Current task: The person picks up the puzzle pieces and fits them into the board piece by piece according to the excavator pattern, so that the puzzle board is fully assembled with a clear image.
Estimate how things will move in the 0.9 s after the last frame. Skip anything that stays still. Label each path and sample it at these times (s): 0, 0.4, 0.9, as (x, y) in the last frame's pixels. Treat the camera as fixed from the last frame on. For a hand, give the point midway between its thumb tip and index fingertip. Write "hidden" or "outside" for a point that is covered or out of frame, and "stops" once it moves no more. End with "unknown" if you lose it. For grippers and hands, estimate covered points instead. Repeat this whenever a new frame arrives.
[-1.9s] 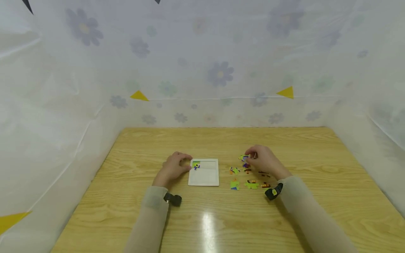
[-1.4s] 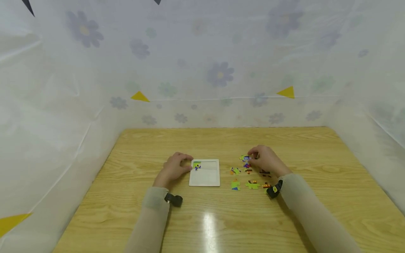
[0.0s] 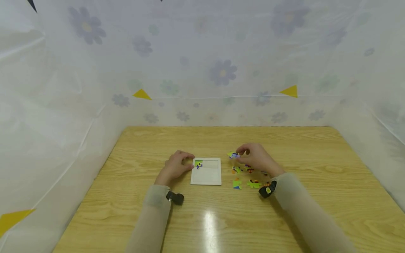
puzzle piece with light blue cab window: (234, 155) (222, 158) (212, 162)
right hand: (237, 156) (226, 160) (215, 163)

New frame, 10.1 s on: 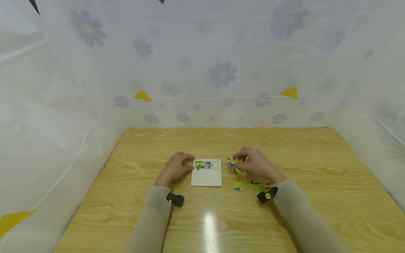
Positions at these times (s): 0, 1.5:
green corner puzzle piece with purple cab edge: (232, 162) (216, 165)
right hand: (234, 162) (217, 165)

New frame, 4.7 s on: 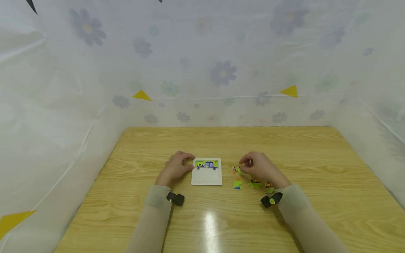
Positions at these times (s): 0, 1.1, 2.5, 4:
green and orange edge puzzle piece: (237, 170) (237, 170) (226, 166) (200, 171)
right hand: (242, 167) (241, 170) (229, 169) (203, 172)

